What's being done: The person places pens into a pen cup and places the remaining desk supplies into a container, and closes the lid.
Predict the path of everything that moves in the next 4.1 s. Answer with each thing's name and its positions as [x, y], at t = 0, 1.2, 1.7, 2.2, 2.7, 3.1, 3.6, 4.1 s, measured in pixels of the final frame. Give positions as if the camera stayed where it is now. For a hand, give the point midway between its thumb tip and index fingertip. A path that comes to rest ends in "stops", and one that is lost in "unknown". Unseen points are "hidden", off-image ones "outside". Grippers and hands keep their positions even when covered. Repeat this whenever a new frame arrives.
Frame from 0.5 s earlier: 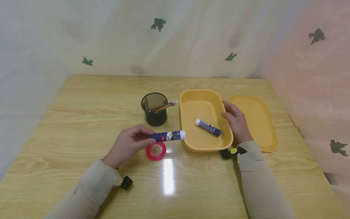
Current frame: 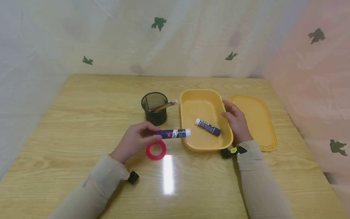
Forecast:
blue glue stick with white end: [174, 134] [185, 134] [192, 134] [200, 133] [205, 136] [206, 139] [203, 142] [201, 142]
left hand: [162, 134] [175, 134] [181, 134] [188, 133] [194, 135] [196, 138] stops

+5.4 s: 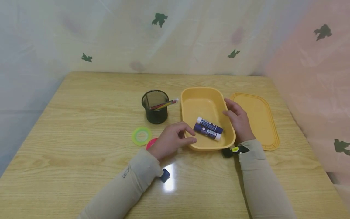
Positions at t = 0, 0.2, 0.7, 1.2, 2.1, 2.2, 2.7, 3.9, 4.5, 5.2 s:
left hand: [196, 138] [196, 138] [196, 137] [194, 137] [189, 136] [187, 136] [180, 134] [151, 128] [145, 128] [145, 129]

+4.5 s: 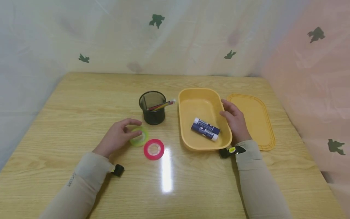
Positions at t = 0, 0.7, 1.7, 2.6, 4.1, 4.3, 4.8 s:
green tape roll: [139, 136] [139, 136] [136, 137] [138, 135] [162, 136] [167, 136] [176, 136]
left hand: [142, 129] [142, 130] [138, 131] [140, 130] [164, 129] [169, 129] [179, 130]

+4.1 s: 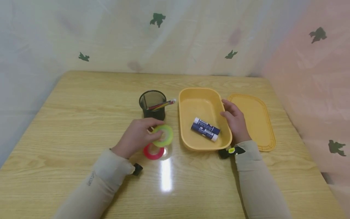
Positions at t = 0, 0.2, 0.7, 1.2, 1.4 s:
green tape roll: [162, 135] [167, 135] [176, 136] [183, 135] [186, 136]
left hand: [164, 129] [169, 128] [179, 129] [185, 128] [188, 129]

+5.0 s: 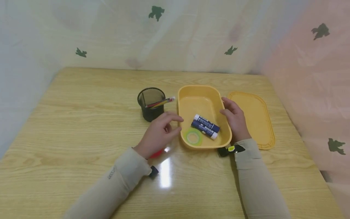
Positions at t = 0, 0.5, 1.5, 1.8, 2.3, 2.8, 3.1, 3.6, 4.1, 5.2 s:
red tape roll: [154, 148] [154, 148] [154, 148] [154, 148] [152, 147] [154, 149] [155, 147] [157, 144] [162, 141] [173, 139]
left hand: [183, 125] [174, 126] [159, 135] [157, 136] [156, 142] [157, 143] [158, 142] [159, 139] [162, 136] [176, 133]

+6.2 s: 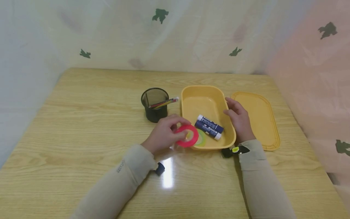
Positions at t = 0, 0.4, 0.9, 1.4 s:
red tape roll: [186, 136] [191, 134] [194, 133] [196, 132]
left hand: [190, 129] [194, 128] [197, 127] [198, 126]

